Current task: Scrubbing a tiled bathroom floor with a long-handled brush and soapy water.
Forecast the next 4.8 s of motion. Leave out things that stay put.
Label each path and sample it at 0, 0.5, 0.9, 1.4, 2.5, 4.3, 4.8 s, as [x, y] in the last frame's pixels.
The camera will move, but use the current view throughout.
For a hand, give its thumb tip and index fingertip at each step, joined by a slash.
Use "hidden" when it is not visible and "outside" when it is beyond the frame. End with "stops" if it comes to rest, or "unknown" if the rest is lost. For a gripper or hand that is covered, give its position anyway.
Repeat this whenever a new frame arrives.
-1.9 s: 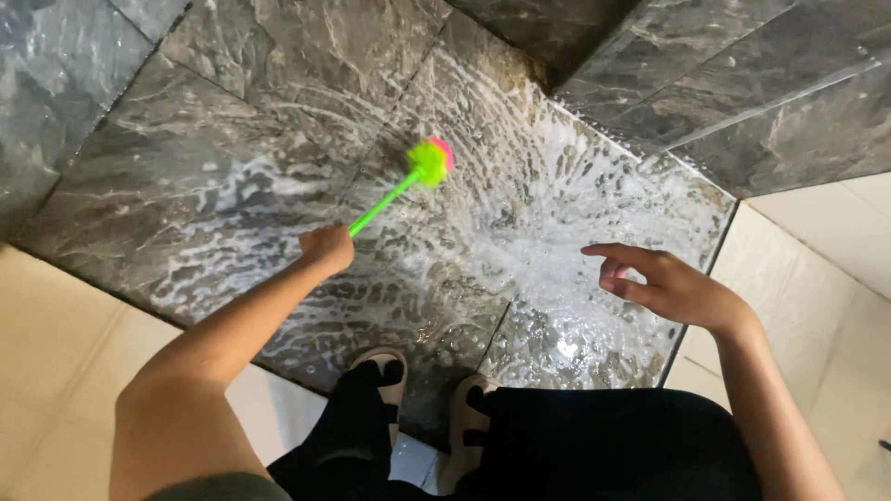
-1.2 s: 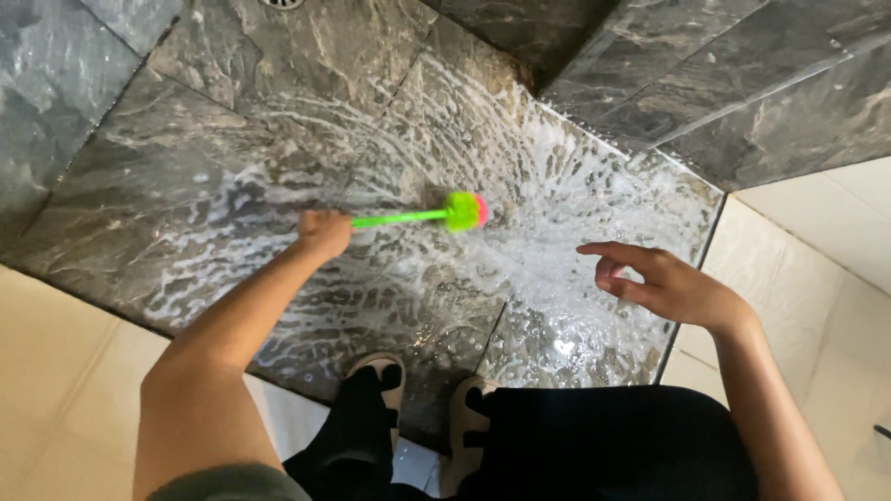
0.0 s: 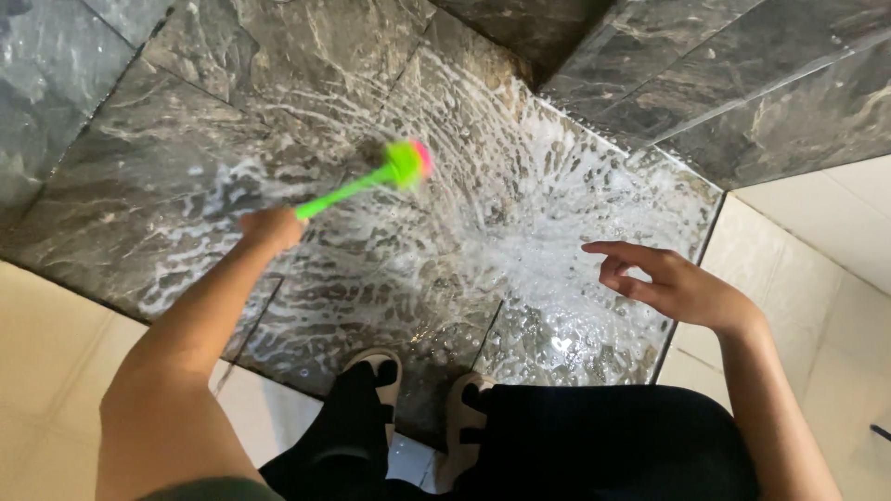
green long-handled brush with pink-tipped bristles: [356, 186] [416, 253] [467, 284] [476, 265] [598, 353] [632, 358] [653, 311]
left hand: [311, 234]/[299, 231] [357, 266]/[338, 258] [415, 304]/[399, 301] [449, 317]/[440, 322] [345, 364]/[334, 349] unknown
right hand: [612, 284]/[587, 252] [611, 286]/[587, 255] [617, 289]/[598, 256] [526, 347]/[541, 296] [531, 371]/[552, 382] [575, 354]/[588, 369] [576, 329]/[593, 332]

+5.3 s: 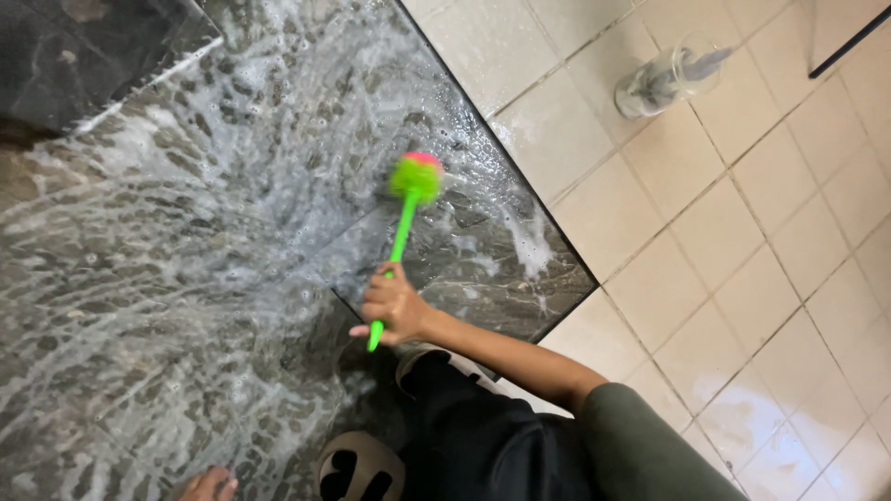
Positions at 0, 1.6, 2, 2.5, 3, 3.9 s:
green long-handled brush with pink-tipped bristles: [401, 237] [406, 243] [450, 229] [366, 239] [328, 319] [313, 236]
right hand: [353, 328]/[380, 313] [337, 308]/[359, 301] [433, 197]/[435, 203] [395, 285]/[390, 280] [376, 370]/[373, 362] [355, 295]/[348, 296]

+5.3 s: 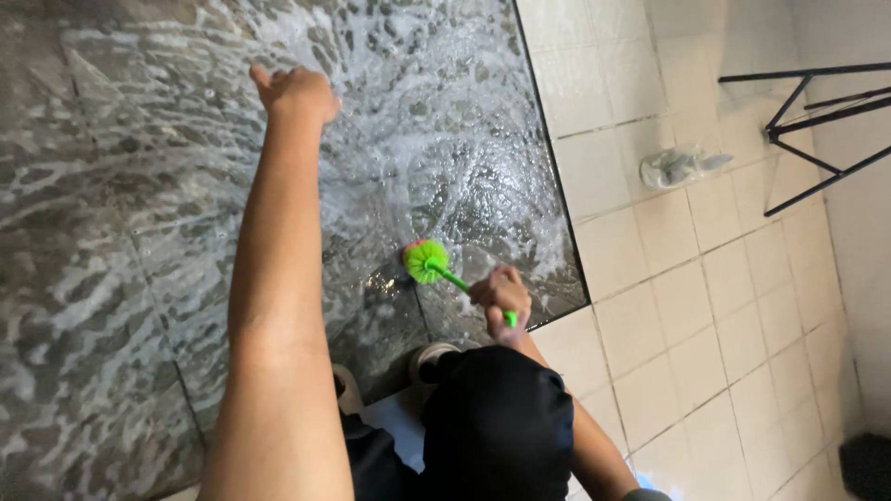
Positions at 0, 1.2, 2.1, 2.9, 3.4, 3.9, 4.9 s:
green long-handled brush with pink-tipped bristles: [454, 280] [519, 277] [593, 265] [595, 296] [573, 309] [603, 295] [592, 292]
left hand: [330, 106]/[315, 95] [320, 109]/[296, 94] [314, 115]/[292, 109] unknown
right hand: [491, 293]/[485, 302] [539, 296]/[529, 294] [589, 295]/[580, 292] [576, 304]/[572, 301] [569, 327]/[565, 324] [596, 320]/[589, 318] [585, 310]/[574, 311]

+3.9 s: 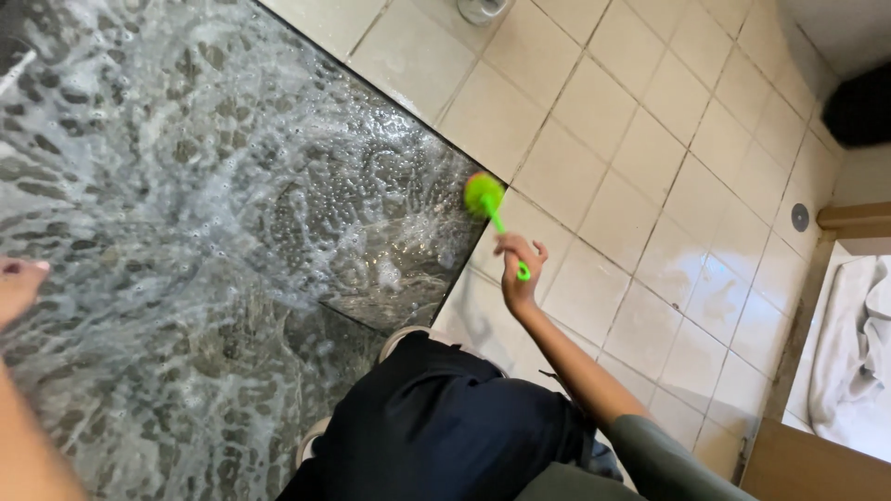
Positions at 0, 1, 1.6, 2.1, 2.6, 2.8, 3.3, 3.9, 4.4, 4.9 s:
green long-handled brush with pink-tipped bristles: [498, 223] [469, 239] [420, 240] [449, 193] [390, 221] [358, 278] [381, 232] [360, 254] [286, 234] [287, 269]
left hand: [57, 254]/[48, 280] [88, 236]/[74, 240] [99, 232]/[83, 237] [107, 232]/[95, 235] [107, 208]/[81, 200] [99, 210]/[78, 208] [100, 205]/[76, 204] [97, 203]/[74, 198] [93, 201]/[69, 200] [89, 206]/[78, 199]
right hand: [503, 254]/[493, 258] [471, 263]/[459, 271] [440, 263]/[432, 266] [440, 234]/[437, 236] [407, 248]/[400, 255] [398, 311]/[399, 316] [394, 263]/[399, 271] [426, 265]/[420, 262] [321, 304]/[335, 301] [327, 294]/[351, 303]

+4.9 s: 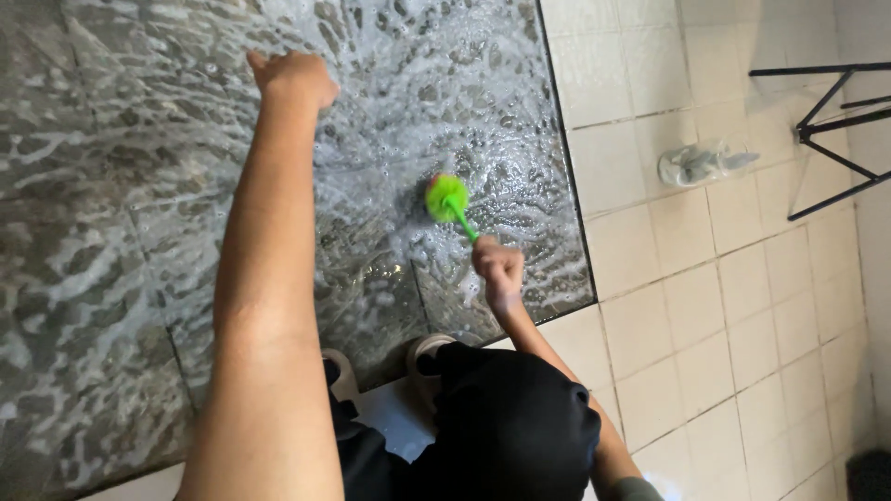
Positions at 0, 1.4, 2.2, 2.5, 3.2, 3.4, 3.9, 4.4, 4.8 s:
green long-handled brush with pink-tipped bristles: [465, 227] [398, 185] [534, 114] [509, 106] [393, 196] [389, 247] [358, 238] [271, 219] [118, 248]
left hand: [324, 86]/[311, 75] [320, 63]/[315, 54] [287, 121]/[271, 103] [240, 280]/[234, 257] [222, 342]/[210, 316] [197, 348]/[183, 327] [242, 347]/[233, 324] [354, 253]/[355, 261] [171, 304]/[176, 312]
right hand: [488, 263]/[490, 280] [415, 270]/[421, 271] [536, 198]/[538, 200] [515, 170]/[524, 173] [447, 263]/[441, 239] [466, 262]/[454, 244] [439, 273]/[427, 255] [353, 279]/[349, 262] [302, 250]/[271, 207]

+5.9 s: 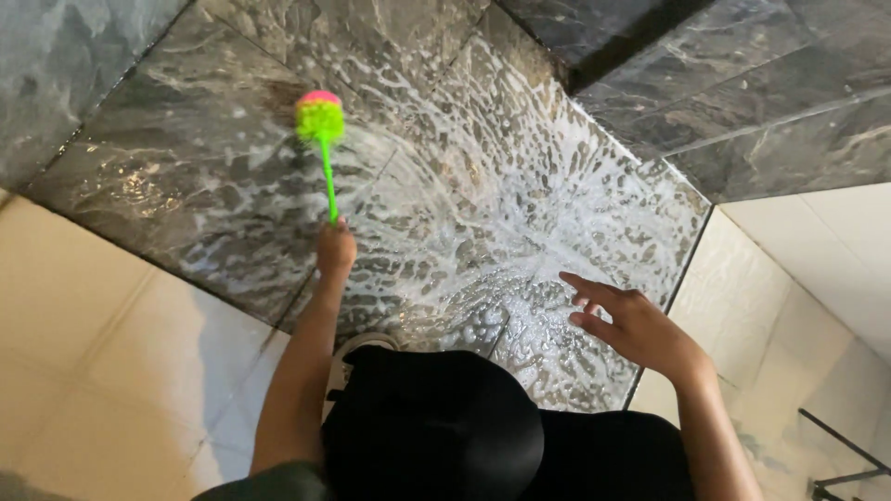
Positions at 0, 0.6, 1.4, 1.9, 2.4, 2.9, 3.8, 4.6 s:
green long-handled brush with pink-tipped bristles: [327, 164] [394, 236] [340, 222] [230, 213] [295, 248] [261, 303] [143, 316] [316, 238]
left hand: [347, 218]/[343, 228] [351, 238]/[335, 237] [299, 249]/[281, 255] [258, 271]/[260, 289] [273, 300]/[263, 314] [222, 357]/[202, 360] [181, 352]/[204, 372] [315, 295]/[305, 303]
right hand: [571, 317]/[559, 271] [563, 321]/[550, 279] [574, 326]/[550, 283] [555, 332]/[528, 299] [534, 318]/[511, 286] [505, 303]/[490, 291] [506, 294]/[491, 280] [506, 296]/[490, 286]

